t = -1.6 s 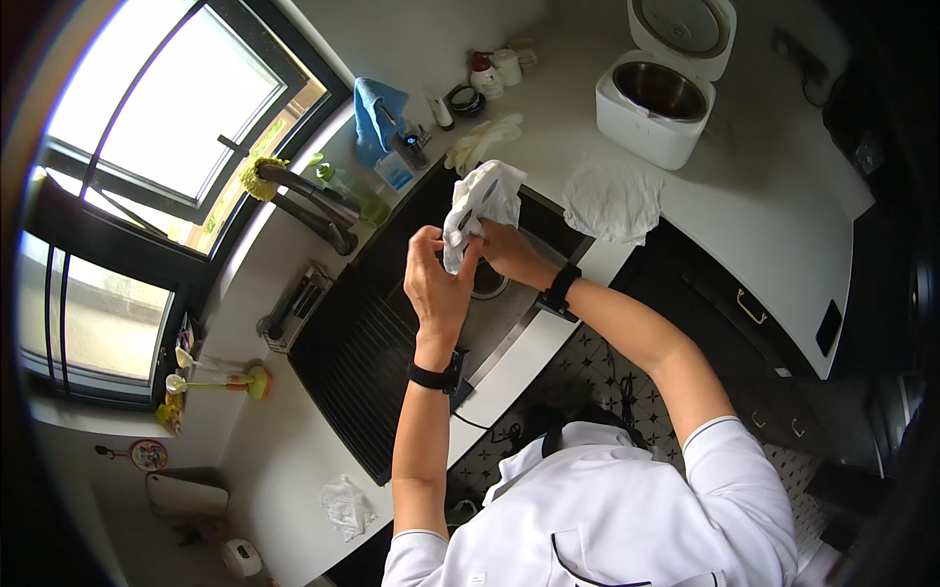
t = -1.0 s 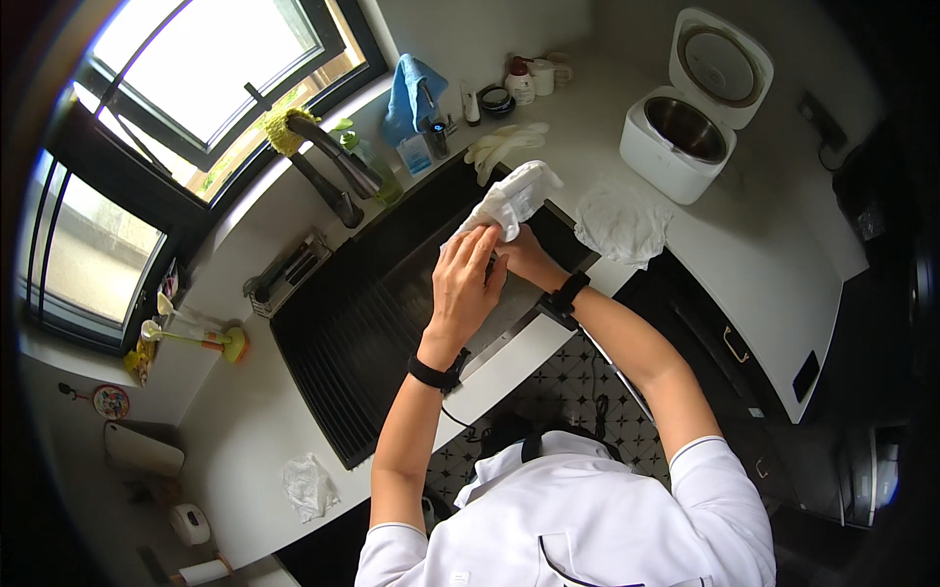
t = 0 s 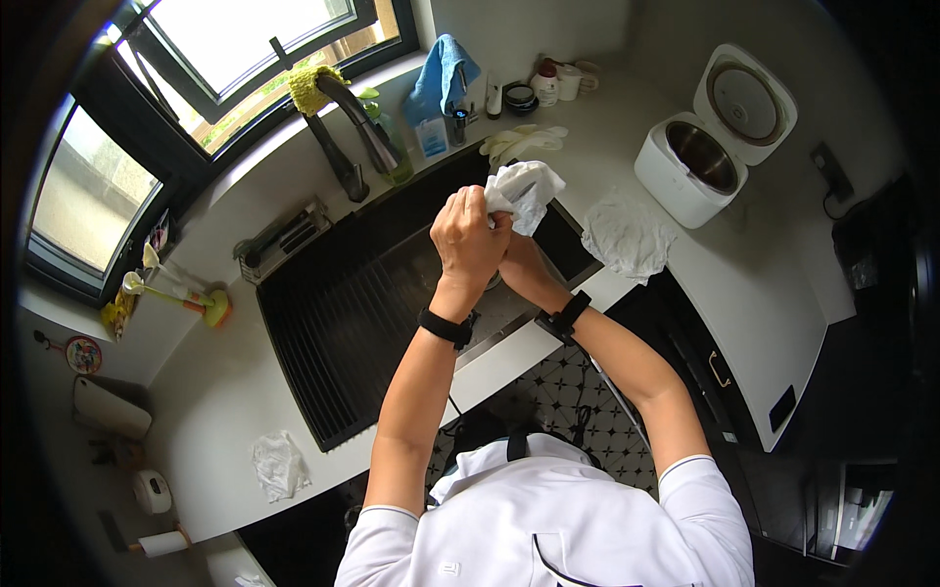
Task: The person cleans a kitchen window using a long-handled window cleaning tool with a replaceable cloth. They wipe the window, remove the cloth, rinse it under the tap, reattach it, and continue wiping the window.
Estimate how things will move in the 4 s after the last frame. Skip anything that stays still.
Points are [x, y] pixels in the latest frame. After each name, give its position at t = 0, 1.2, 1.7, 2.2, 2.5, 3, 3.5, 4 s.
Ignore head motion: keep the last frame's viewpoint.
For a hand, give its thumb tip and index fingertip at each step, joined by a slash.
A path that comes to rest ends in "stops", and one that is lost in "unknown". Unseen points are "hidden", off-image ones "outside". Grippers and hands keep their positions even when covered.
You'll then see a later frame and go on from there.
long-handled flat window mop: [514, 214] [560, 271] [570, 274] [571, 275] [565, 276] [554, 275] [547, 281] [556, 284]
stained white mop cloth: [521, 191] [546, 202] [556, 209] [559, 212] [555, 213] [544, 210] [532, 195] [528, 214]
left hand: [496, 209]/[483, 191] [480, 252]/[472, 247] [471, 256]/[462, 235] [470, 273]/[470, 260] [490, 266]/[484, 246] [469, 248]/[466, 233] [461, 248]/[455, 242] [481, 218]/[475, 202]
right hand: [491, 242]/[484, 230] [534, 226]/[536, 235] [554, 231]/[553, 238] [555, 233]/[557, 242] [549, 233]/[553, 247] [521, 232]/[525, 249] [505, 227]/[509, 244] [537, 218]/[525, 220]

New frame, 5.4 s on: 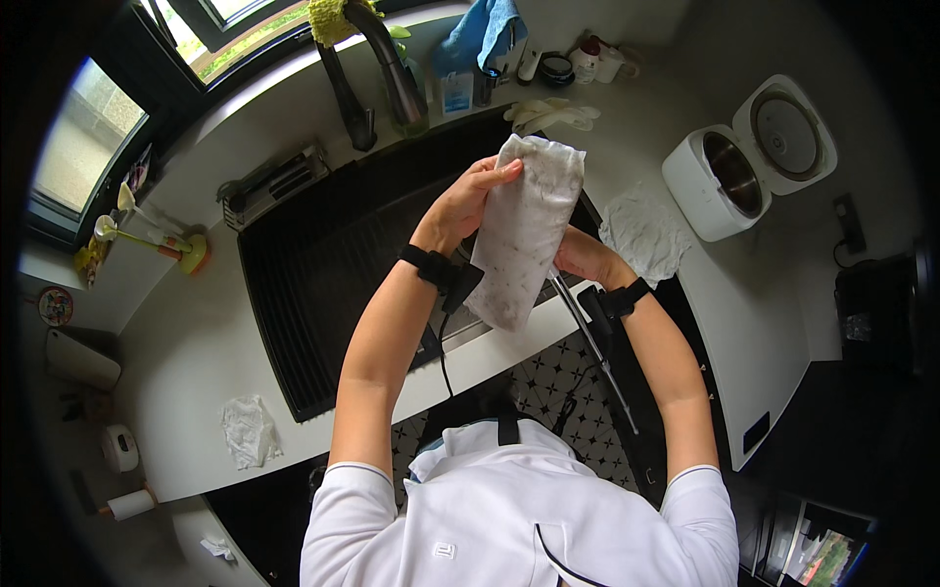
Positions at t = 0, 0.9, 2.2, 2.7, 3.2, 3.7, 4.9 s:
long-handled flat window mop: [568, 301] [581, 282] [559, 235] [574, 204] [624, 143] outside outside
stained white mop cloth: [526, 232] [564, 199] [551, 48] [506, 17] hidden hidden hidden
left hand: [517, 158]/[535, 166] [508, 228]/[527, 228] [563, 309]/[564, 308] [612, 274]/[607, 277] [633, 6]/[623, 25] unknown
right hand: [528, 229]/[509, 229] [581, 193]/[557, 177] [544, 110]/[560, 90] [569, 430]/[601, 386] [610, 431]/[611, 437] [619, 288]/[616, 291] [557, 284]/[551, 272]

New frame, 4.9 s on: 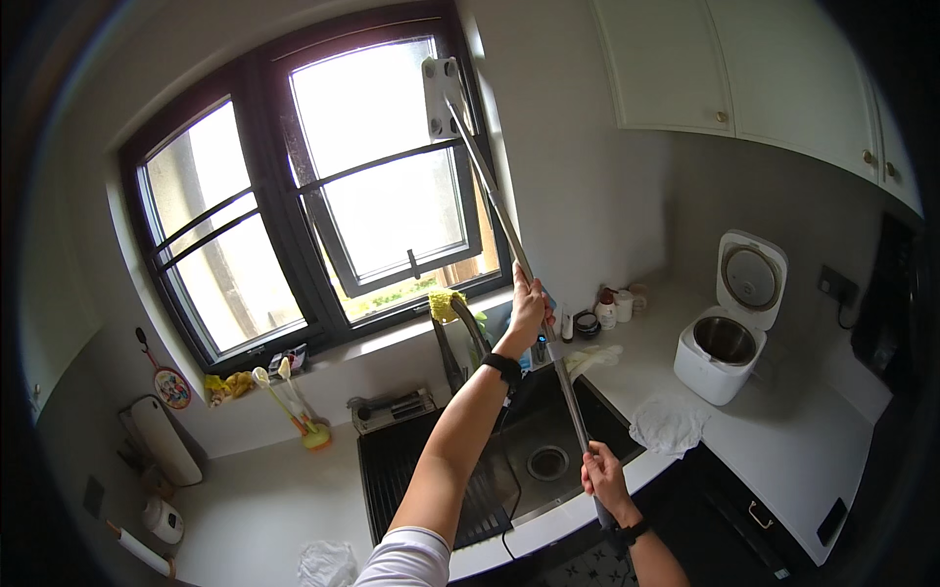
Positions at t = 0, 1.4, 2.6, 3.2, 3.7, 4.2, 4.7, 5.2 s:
long-handled flat window mop: [521, 264] [424, 268] [551, 260] [484, 280] [417, 299] [375, 310] [366, 298] [376, 309]
stained white mop cloth: [442, 98] [305, 77] [449, 68] [401, 100] [328, 122] [293, 143] [282, 126] [285, 147]
left hand: [538, 280]/[516, 263] [410, 225]/[388, 209] [548, 225]/[524, 212] [493, 278]/[469, 265] [428, 297]/[406, 285] [392, 322]/[370, 307] [375, 297]/[352, 280] [391, 317]/[369, 302]
right hand: [585, 457]/[583, 453] [546, 457]/[545, 419] [617, 461]/[627, 430] [581, 503]/[585, 473] [548, 517]/[549, 486] [519, 527]/[518, 496] [497, 506]/[496, 475] [510, 518]/[508, 488]

